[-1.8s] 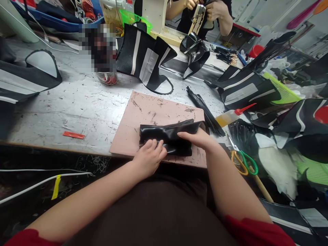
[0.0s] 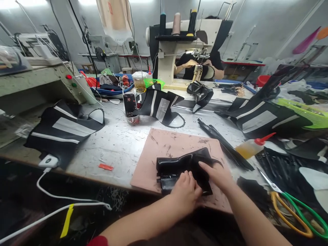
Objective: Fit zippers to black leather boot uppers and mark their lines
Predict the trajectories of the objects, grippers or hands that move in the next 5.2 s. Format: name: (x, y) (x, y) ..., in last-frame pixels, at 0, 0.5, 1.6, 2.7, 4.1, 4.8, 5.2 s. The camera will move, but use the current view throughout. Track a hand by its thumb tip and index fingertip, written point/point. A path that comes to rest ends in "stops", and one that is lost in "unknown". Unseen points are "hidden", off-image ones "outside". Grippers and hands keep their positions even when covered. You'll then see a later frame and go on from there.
black leather boot upper with zipper: (184, 171) (186, 167) (187, 165) (186, 164) (186, 166) (189, 166) (191, 168)
left hand: (202, 202)/(196, 183) (195, 193)/(194, 185) (208, 209)/(202, 180) (213, 207)/(212, 174) (171, 158)/(166, 157) (181, 165)/(175, 159) (174, 168)/(171, 164)
right hand: (200, 164)/(194, 160) (206, 161)/(201, 155) (208, 165)/(206, 161) (210, 164)/(205, 157) (210, 165)/(209, 164) (231, 169)/(233, 165) (256, 166)/(246, 167)

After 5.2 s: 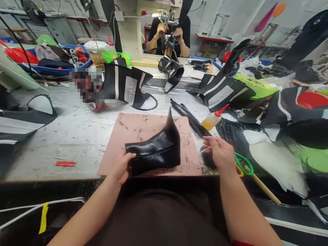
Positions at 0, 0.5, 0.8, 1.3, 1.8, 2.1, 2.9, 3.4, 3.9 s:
white marking pen: (206, 148) (182, 154) (164, 153) (163, 154) (161, 155) (161, 155) (160, 156) (164, 153) (164, 153)
left hand: (137, 154)/(136, 151) (140, 157)/(140, 153) (142, 155)/(142, 150) stops
right hand: (208, 138)/(202, 140) (177, 151)/(172, 152) (156, 151)/(154, 155) (155, 154)/(153, 157) (153, 155)/(150, 158) (152, 155)/(150, 159) (153, 155)/(152, 160) (156, 152)/(154, 157) (156, 152)/(155, 158)

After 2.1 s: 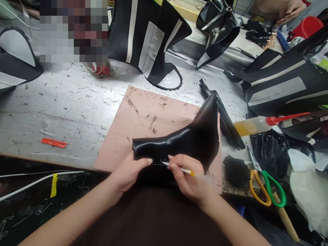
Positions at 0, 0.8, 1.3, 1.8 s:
right hand: (173, 165)/(169, 171) (174, 167)/(171, 175) (178, 161)/(175, 169) (178, 162)/(175, 170)

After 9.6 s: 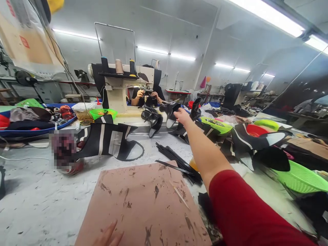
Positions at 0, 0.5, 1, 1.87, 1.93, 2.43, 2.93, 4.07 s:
black zipper: hidden hidden hidden hidden hidden (252, 164) (163, 244) outside

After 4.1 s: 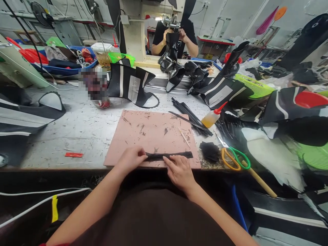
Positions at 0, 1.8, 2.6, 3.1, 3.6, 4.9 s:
black leather boot upper with white-taped lining: (131, 85) (131, 85) (144, 95) (151, 136) (161, 201) (168, 182)
black zipper: (167, 156) (157, 152) (148, 164) (148, 164) (148, 164) (154, 157)
left hand: (146, 156)/(144, 158) (131, 150)/(129, 155) (164, 108)/(159, 92) (149, 164)/(116, 104) (151, 191)/(152, 194) (137, 173)/(142, 171)
right hand: (170, 166)/(163, 157) (174, 128)/(174, 129) (158, 108)/(165, 95) unknown

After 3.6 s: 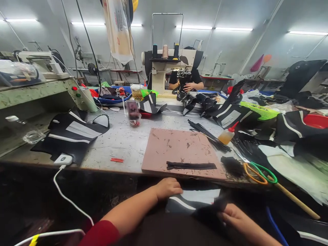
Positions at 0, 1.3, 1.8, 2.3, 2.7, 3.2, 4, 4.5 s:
black leather boot upper with white-taped lining: (195, 204) (198, 181) (194, 178) (194, 178) (194, 178) (198, 179) (200, 176) (201, 175)
black zipper: (191, 165) (187, 158) (191, 158) (190, 158) (190, 157) (190, 157) stops
left hand: (185, 191)/(185, 197) (174, 170)/(178, 169) (173, 168)/(176, 169) (172, 168)/(175, 170) (179, 177)/(178, 166) (183, 176)/(180, 165) (190, 178)/(192, 169) (189, 177)/(191, 172)
right hand: (218, 208)/(217, 219) (185, 166)/(189, 170) (184, 167)/(188, 170) (185, 166)/(188, 170) (184, 164)/(188, 169) (189, 164)/(195, 166) (197, 161)/(202, 166) (199, 163)/(202, 167)

